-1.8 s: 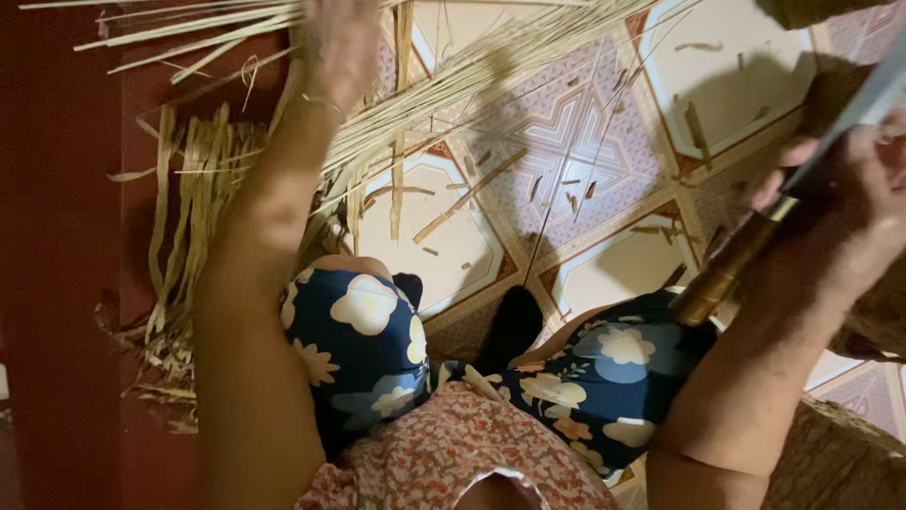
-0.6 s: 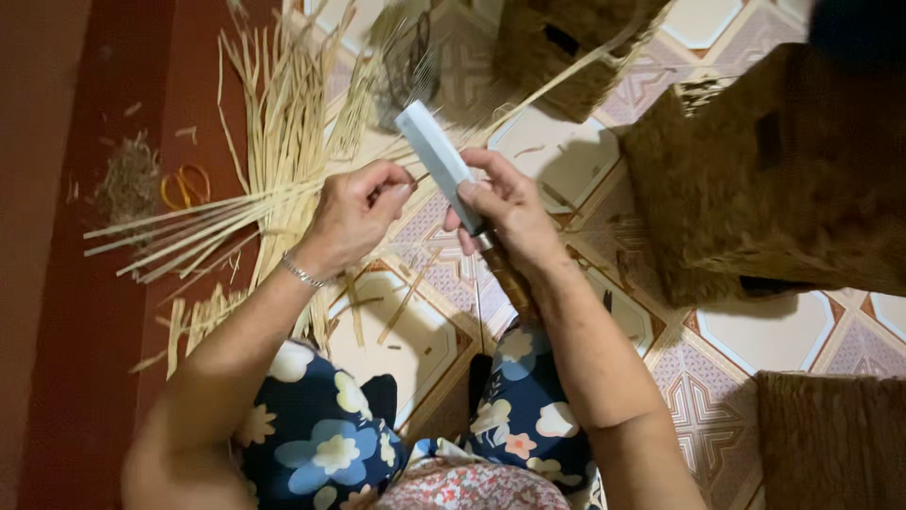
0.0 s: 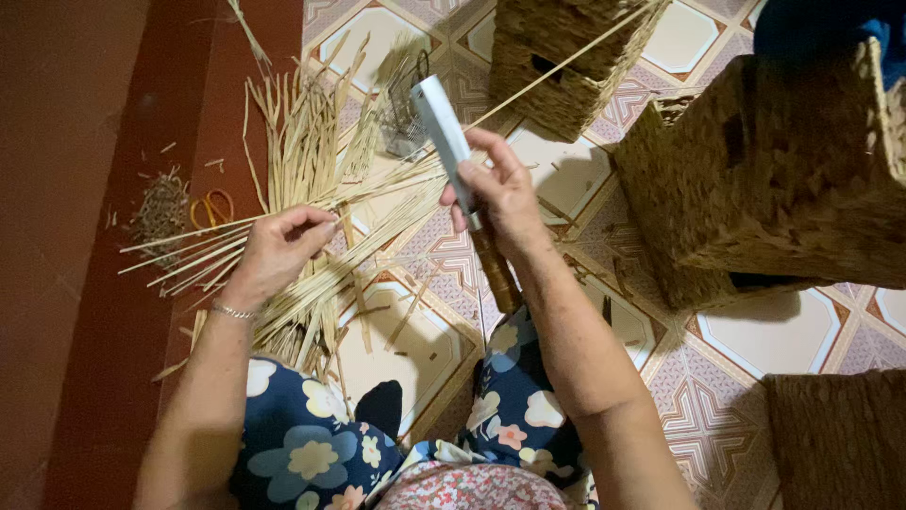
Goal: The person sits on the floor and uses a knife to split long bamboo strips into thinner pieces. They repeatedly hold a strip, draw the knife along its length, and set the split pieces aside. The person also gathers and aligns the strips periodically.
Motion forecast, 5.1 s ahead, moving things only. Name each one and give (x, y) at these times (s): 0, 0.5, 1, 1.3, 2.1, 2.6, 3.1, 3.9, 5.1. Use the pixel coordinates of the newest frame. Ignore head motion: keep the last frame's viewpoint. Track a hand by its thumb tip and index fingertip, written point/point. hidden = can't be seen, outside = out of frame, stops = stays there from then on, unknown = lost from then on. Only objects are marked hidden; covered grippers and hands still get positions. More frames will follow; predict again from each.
wooden-handled knife: (467, 198) (418, 234) (408, 239) (437, 218) (415, 236) (441, 216) (429, 215) (471, 195) (501, 194)
long thin bamboo strip: (503, 105) (485, 105) (484, 111) (496, 123) (475, 118) (497, 133) (484, 134) (414, 171) (351, 200)
left hand: (335, 230)/(339, 223) (373, 204)/(383, 195) (371, 214)/(377, 213) (368, 226)/(374, 224) (359, 220)/(368, 215) (346, 230)/(357, 224) (328, 235)/(337, 223) (316, 225)/(323, 218) (298, 227)/(304, 221)
right hand: (460, 162)/(452, 135) (404, 209)/(395, 189) (394, 215)/(392, 205) (431, 188)/(431, 183) (403, 215)/(401, 198) (434, 187)/(436, 178) (419, 188)/(423, 181) (468, 162)/(473, 154) (503, 159)/(509, 148)

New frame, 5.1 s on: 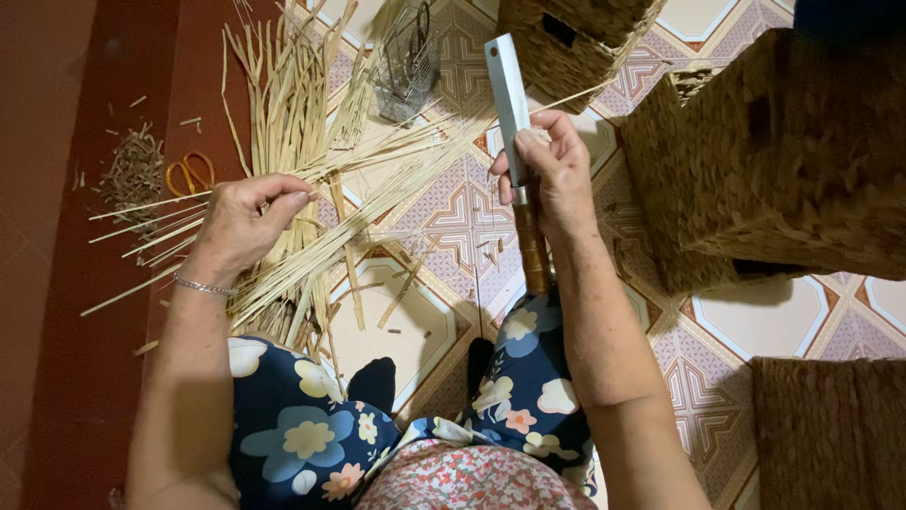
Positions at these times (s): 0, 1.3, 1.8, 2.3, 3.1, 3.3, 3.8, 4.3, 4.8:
wooden-handled knife: (518, 167) (443, 189) (429, 202) (450, 187) (480, 169) (485, 166) (453, 189) (488, 171) (488, 172)
long thin bamboo strip: (361, 169) (360, 144) (503, 90) (492, 111) (440, 152) (440, 149) (408, 177) (375, 187) (363, 198)
left hand: (304, 196)/(310, 190) (329, 138)/(338, 140) (381, 168)/(377, 169) (367, 195)/(375, 188) (358, 209)/(368, 204) (357, 209)/(365, 202) (364, 208)/(365, 209) (354, 208)/(356, 209) (348, 214)/(351, 212)
right hand: (523, 130)/(529, 119) (438, 153)/(428, 130) (420, 172)/(413, 157) (446, 156)/(446, 149) (476, 134)/(478, 135) (485, 131)/(486, 130) (448, 159)/(454, 152) (480, 138)/(480, 126) (483, 138)/(485, 137)

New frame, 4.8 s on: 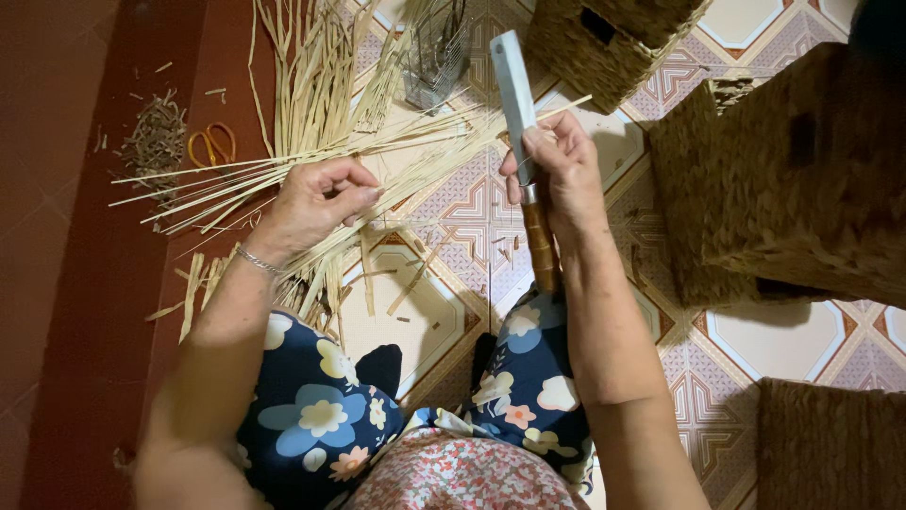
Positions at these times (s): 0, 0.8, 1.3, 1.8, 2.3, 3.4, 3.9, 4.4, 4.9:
wooden-handled knife: (525, 166) (476, 199) (499, 183) (579, 144) (463, 207) (507, 179) (541, 164) (610, 149) (623, 149)
long thin bamboo strip: (396, 181) (412, 159) (410, 187) (381, 178) (414, 179) (394, 198) (374, 199) (292, 164) (248, 168)
left hand: (378, 196)/(382, 195) (398, 175)/(402, 180) (403, 193)/(408, 196) (374, 174)/(378, 181) (417, 185)/(424, 189) (396, 196)/(405, 202) (374, 197)/(383, 201) (326, 157)/(332, 156) (298, 144)/(302, 145)
right hand: (524, 131)/(525, 130) (471, 171)/(469, 141) (495, 149)/(499, 146) (589, 102)/(576, 84) (457, 177)/(448, 160) (508, 146)/(509, 151) (548, 130)/(545, 135) (627, 118)/(618, 122) (628, 115)/(622, 93)

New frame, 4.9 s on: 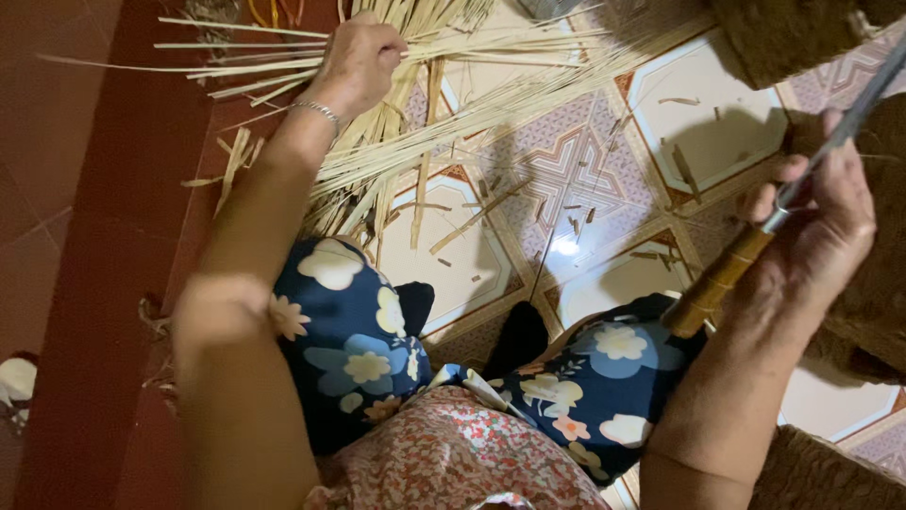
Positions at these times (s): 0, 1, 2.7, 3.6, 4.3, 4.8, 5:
wooden-handled knife: (796, 191) (770, 174) (645, 227) (624, 217) stops
long thin bamboo strip: (333, 61) (311, 26) hidden hidden hidden hidden hidden
bundle of thin bamboo strips: (467, 120) (463, 109) (498, 71) (454, 91) (556, 143) (651, 88) (624, 123)
left hand: (396, 49)/(400, 51) (414, 139)/(412, 130) (519, 82)/(517, 80) (508, 71)/(502, 92) (416, 173)/(417, 178) (395, 141)/(397, 139) (422, 136)/(424, 131)
right hand: (835, 156)/(835, 123) (807, 142)/(810, 122) (648, 204)/(650, 207) (631, 143)/(641, 133) (567, 107)/(559, 128) (695, 61)/(691, 59) (636, 99)/(652, 100)

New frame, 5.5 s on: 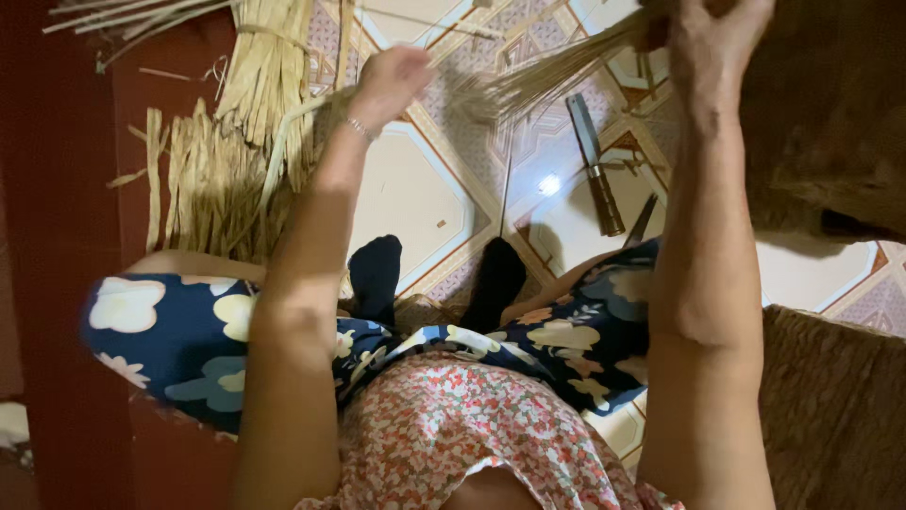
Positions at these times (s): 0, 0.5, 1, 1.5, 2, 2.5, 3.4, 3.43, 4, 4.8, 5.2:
bundle of thin bamboo strips: (637, 31) outside outside outside outside outside outside outside outside outside outside
left hand: (433, 71)/(430, 53) (606, 66)/outside (554, 39)/outside (554, 45)/(554, 10) (526, 20)/(507, 38) outside outside outside outside outside outside/(361, 0)
right hand: outside (524, 49)/(524, 45) (491, 78)/(506, 55) (487, 94)/(484, 81) (486, 91)/(491, 87) (516, 46)/(516, 68) (547, 10)/(551, 34) (549, 6)/(553, 31) outside outside outside

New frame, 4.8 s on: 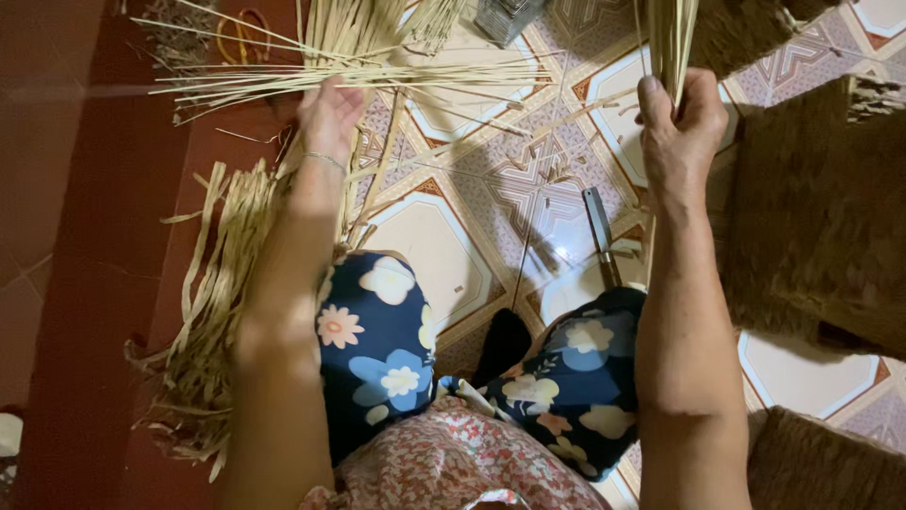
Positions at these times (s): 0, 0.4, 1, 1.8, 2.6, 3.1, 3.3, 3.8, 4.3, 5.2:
bundle of thin bamboo strips: (670, 71) (639, 34) (563, 26) (551, 45) (651, 39) (688, 64) (669, 65) (611, 63) (567, 51) (579, 39)
long thin bamboo strip: hidden hidden outside outside outside (272, 18) (311, 69) (341, 84) hidden hidden
left hand: (327, 73)/(341, 73) (400, 82)/(401, 94) (489, 19)/(492, 17) (475, 29)/(474, 37) outside (254, 8)/(262, 16) (298, 59)/(303, 61) (374, 103)/(369, 95) (491, 29)/(486, 26) (473, 39)/(481, 31)
right hand: (651, 82)/(660, 90) (625, 78)/(631, 85) (569, 106)/(574, 117) (561, 120)/(567, 122) (631, 82)/(635, 94) (669, 87)/(674, 100) (646, 90)/(656, 99) (598, 115)/(605, 123) (569, 129)/(581, 129) (579, 116)/(583, 129)

